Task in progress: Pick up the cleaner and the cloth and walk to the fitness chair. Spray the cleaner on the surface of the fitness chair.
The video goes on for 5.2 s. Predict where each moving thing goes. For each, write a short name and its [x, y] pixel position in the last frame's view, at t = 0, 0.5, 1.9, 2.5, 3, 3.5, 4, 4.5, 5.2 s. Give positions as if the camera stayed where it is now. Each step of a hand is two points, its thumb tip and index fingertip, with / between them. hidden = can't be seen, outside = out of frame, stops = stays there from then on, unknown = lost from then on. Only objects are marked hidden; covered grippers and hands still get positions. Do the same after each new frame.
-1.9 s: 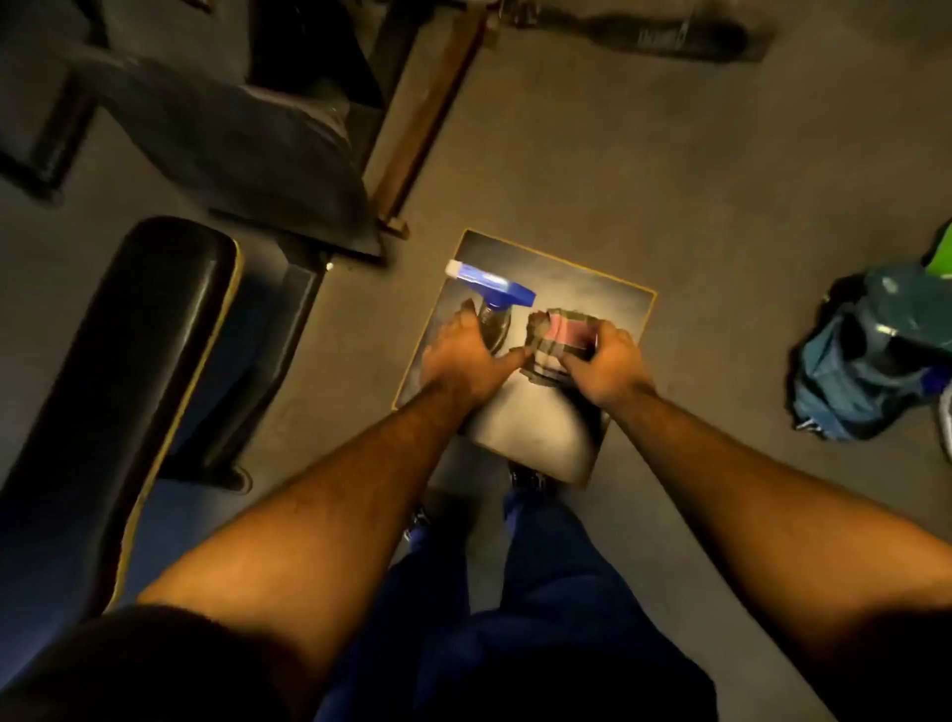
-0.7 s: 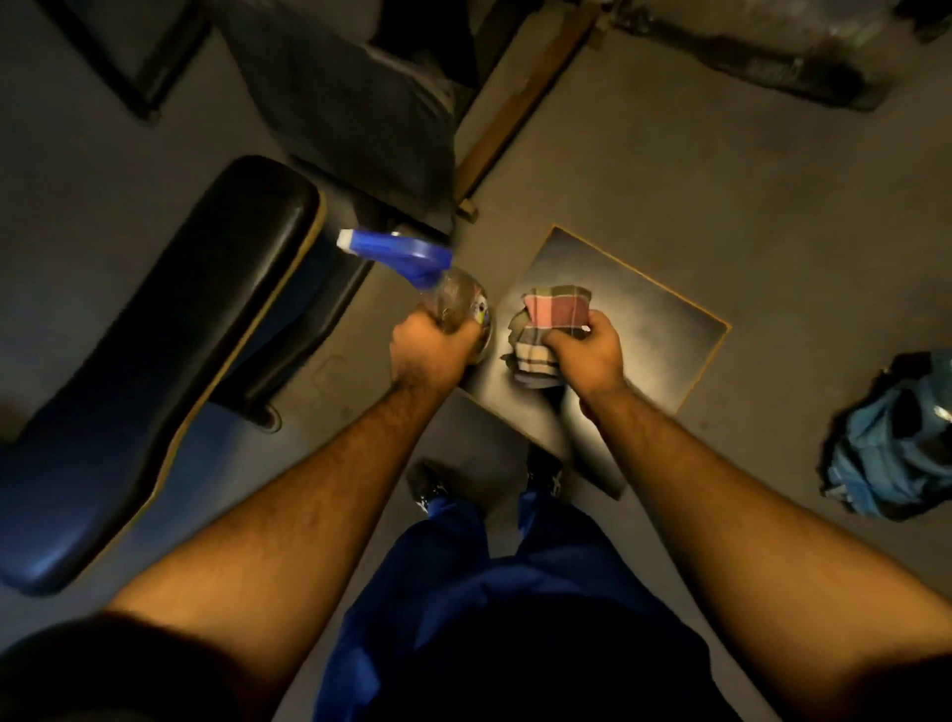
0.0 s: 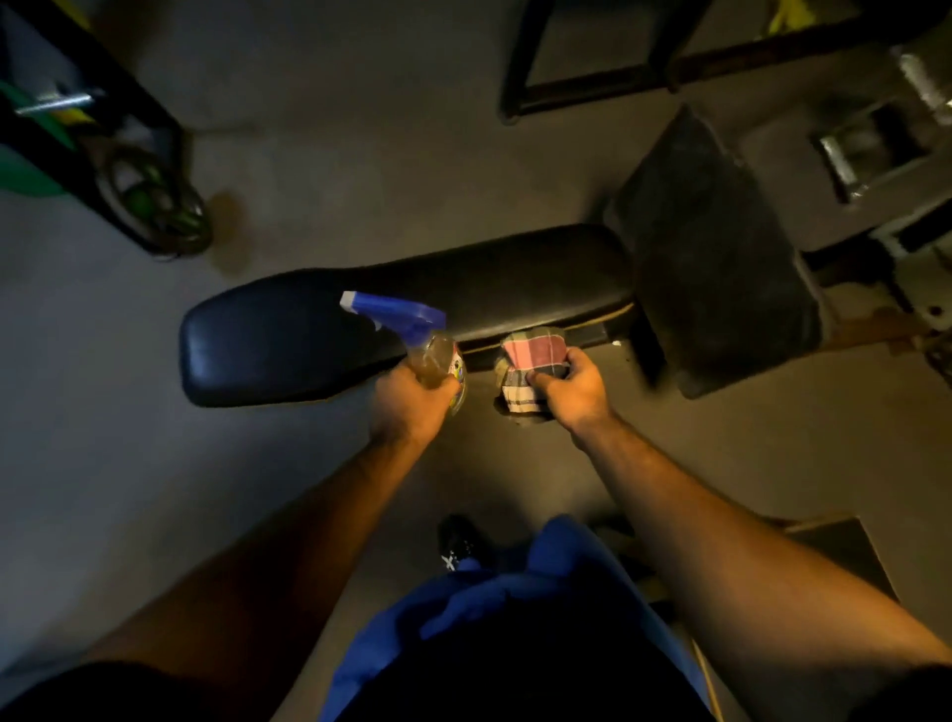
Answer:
spray cleaner bottle with blue nozzle: [428, 350] [396, 259] [395, 250] [350, 245] [258, 295] [262, 321] [299, 317] [338, 318] [416, 323]
folded plaid cloth: [531, 371] [469, 271] hidden [458, 283] stops
left hand: [453, 378]/[439, 370] [413, 269]/[402, 278] [376, 277]/[361, 273] [317, 297]/[309, 289] [228, 334]/[199, 336] [238, 344]/[206, 343] [300, 325]/[271, 316] [344, 325]/[321, 312] [401, 315]/[378, 299]
right hand: [528, 378]/[540, 357] [460, 275]/[463, 270] [391, 249]/[395, 219] [305, 240]/[313, 239] [197, 293]/[215, 290] [197, 311]/[211, 309] [246, 296]/[250, 293] [290, 288]/[296, 286] [377, 279]/[385, 279]

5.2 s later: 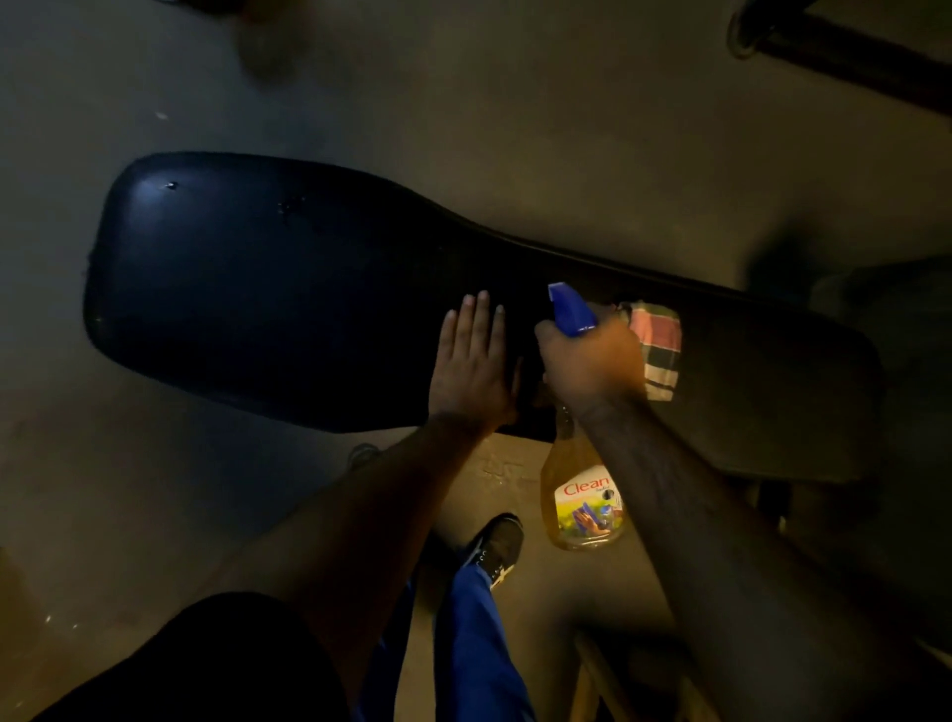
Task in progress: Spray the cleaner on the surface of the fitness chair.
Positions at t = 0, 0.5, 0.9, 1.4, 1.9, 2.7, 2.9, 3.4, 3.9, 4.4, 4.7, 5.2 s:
spray cleaner bottle with blue nozzle: [576, 450] [595, 486] [554, 544] [450, 519] [407, 439] [297, 407] [294, 403] [280, 464] [451, 478] [750, 446] [783, 365] [777, 360]
left hand: [524, 364]/[494, 310] [516, 360]/[494, 311] [504, 357]/[493, 312] [343, 336]/[316, 292] [269, 309]/[235, 264] [137, 321]/[96, 278] [133, 321]/[98, 278] [136, 367]/[92, 316] [355, 412]/[348, 352] [747, 496]/[742, 441] [861, 428]/[832, 388] [859, 409]/[819, 362]
right hand: [538, 318]/[549, 318] [578, 376]/[596, 363] [529, 446]/[547, 438] [392, 412]/[413, 421] [302, 314]/[337, 311] [111, 283]/[122, 290] [97, 288]/[133, 281] [98, 376]/[100, 368] [371, 410]/[371, 407] [852, 434]/[856, 412] [931, 377]/outside [931, 374]/[917, 372]

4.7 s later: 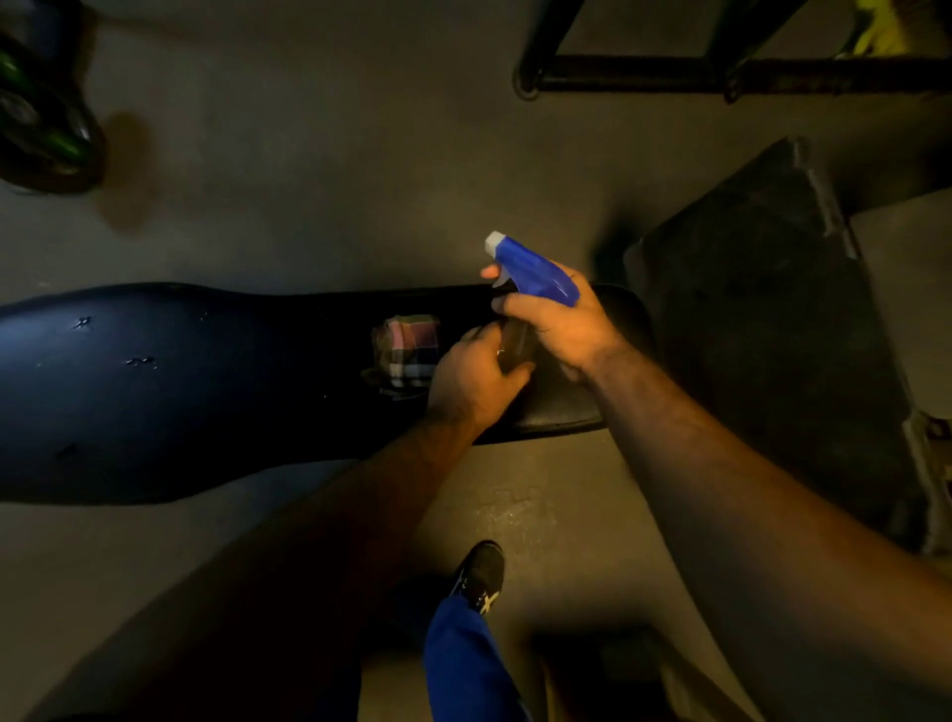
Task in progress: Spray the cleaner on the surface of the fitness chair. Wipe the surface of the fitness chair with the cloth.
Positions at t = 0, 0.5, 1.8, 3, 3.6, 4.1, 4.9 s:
spray cleaner bottle with blue nozzle: [519, 330] [524, 329] [599, 347] stops
folded plaid cloth: [406, 354] [406, 354] [408, 344] [352, 324] [358, 387] [395, 382] [259, 399]
left hand: [528, 360]/[510, 337] [551, 347]/[518, 320] [332, 379]/[332, 363] [281, 371]/[273, 342] [279, 370]/[273, 341] [266, 366]/[273, 341] [146, 378]/[137, 344]
right hand: [500, 306]/[490, 275] [514, 304]/[535, 305] [373, 382]/[384, 360] [321, 341]/[317, 310] [326, 418]/[319, 381] [336, 391]/[368, 360] [197, 420]/[218, 379]

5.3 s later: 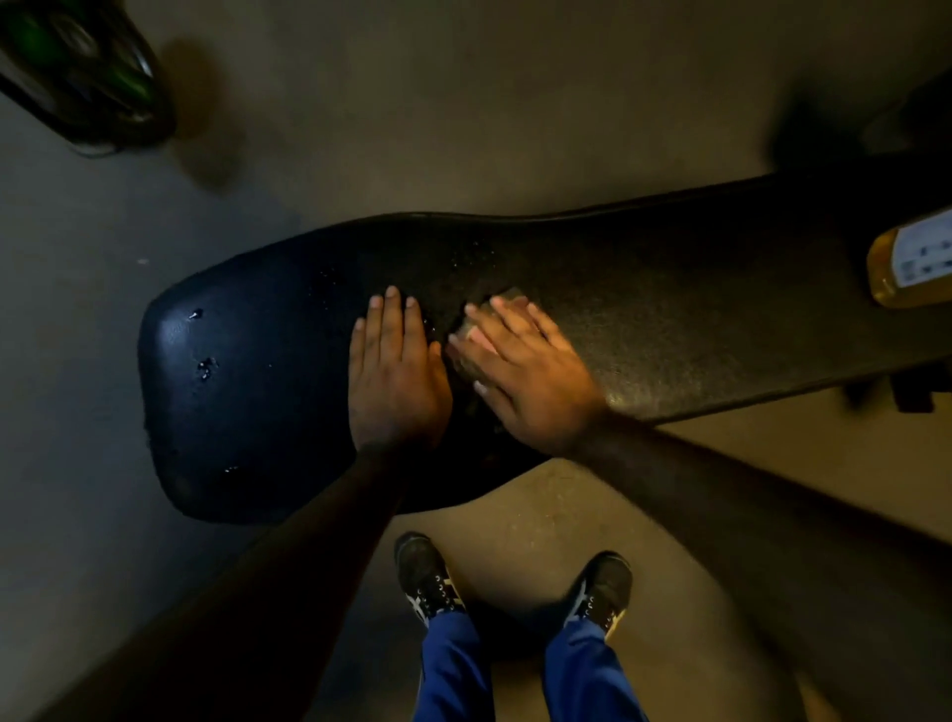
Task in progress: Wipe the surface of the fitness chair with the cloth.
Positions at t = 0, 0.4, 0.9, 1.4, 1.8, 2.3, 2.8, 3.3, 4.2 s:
folded plaid cloth: [491, 338] [483, 248] [491, 350] [569, 371] [485, 384] [438, 331] [349, 277] [384, 282] [490, 373]
left hand: [431, 345]/[402, 301] [431, 348]/[402, 303] [429, 348]/[406, 303] [420, 345]/[404, 298] [345, 381]/[322, 334] [314, 366]/[278, 323] stops
right hand: [481, 391]/[457, 341] [475, 258]/[469, 214] [482, 400]/[464, 347] [535, 387]/[555, 335] [453, 412]/[468, 353] [430, 360]/[418, 302] [334, 289]/[331, 245] [364, 317]/[371, 259] [459, 392]/[493, 338]

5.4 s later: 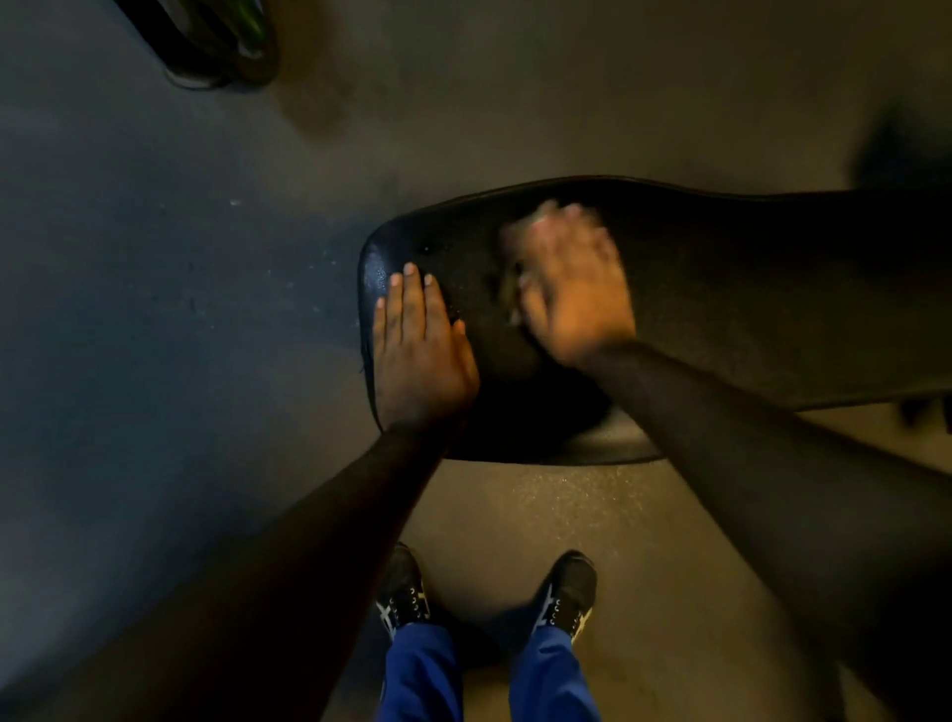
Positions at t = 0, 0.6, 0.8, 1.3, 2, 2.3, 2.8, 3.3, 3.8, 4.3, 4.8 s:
folded plaid cloth: [547, 256] [522, 195] [476, 245] [491, 326] [468, 332] [420, 259] [428, 370] [485, 403] [580, 312] [495, 238] [542, 256]
left hand: [458, 324]/[425, 278] [440, 318]/[405, 279] [438, 320]/[407, 275] [436, 354]/[408, 304] [368, 379]/[352, 337] [331, 366]/[307, 321] [325, 400]/[317, 348] [399, 400]/[389, 350] [465, 364]/[454, 317] [481, 372]/[448, 321] [518, 344]/[501, 299]
right hand: [530, 277]/[545, 217] [502, 196]/[523, 159] [473, 260]/[462, 208] [475, 360]/[476, 292] [455, 360]/[457, 292] [399, 281]/[406, 218] [425, 406]/[403, 342] [466, 442]/[464, 373] [556, 333]/[573, 274] [492, 262]/[478, 201] [531, 283]/[522, 219]

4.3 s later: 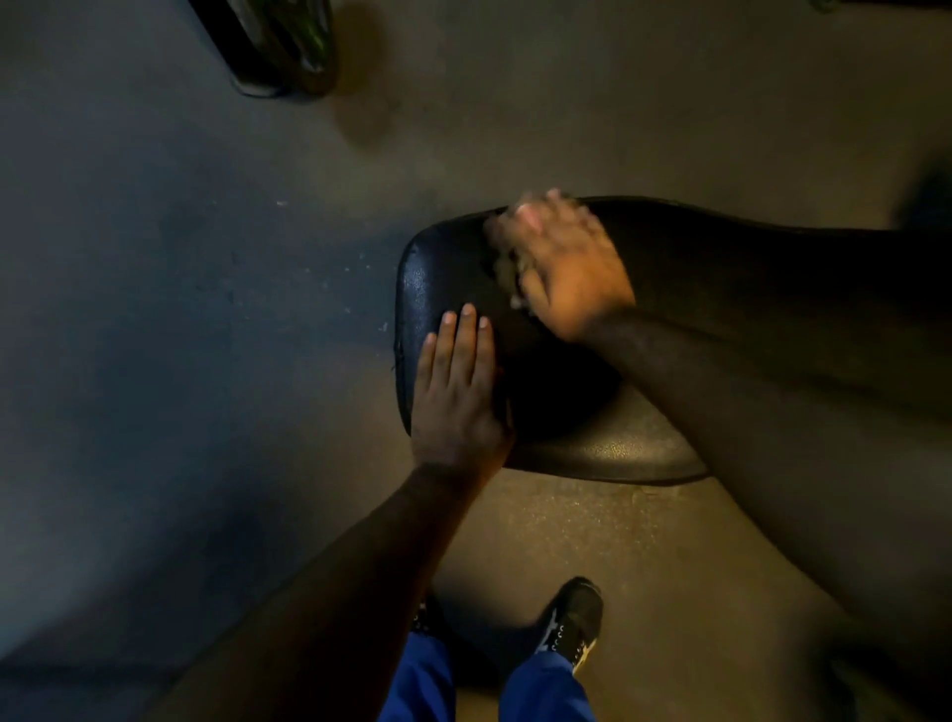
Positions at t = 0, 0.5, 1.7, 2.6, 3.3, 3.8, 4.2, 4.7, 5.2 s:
folded plaid cloth: [533, 249] [578, 269] [649, 427] [711, 241] [702, 333] [842, 363] [850, 311] [816, 232] [859, 300]
left hand: [510, 375]/[481, 324] [548, 352]/[535, 307] [579, 361]/[573, 315] [615, 348]/[595, 301] [635, 355]/[627, 301] [724, 325]/[712, 283] [745, 331]/[723, 283] [745, 331]/[712, 285] [810, 323]/[780, 288]
right hand: [528, 271]/[519, 212] [565, 294]/[561, 232] [621, 459]/[644, 392] [687, 236]/[716, 206] [687, 350]/[692, 295] [812, 378]/[835, 329] [824, 330]/[834, 276] [808, 247]/[814, 208] [864, 332]/[836, 279]

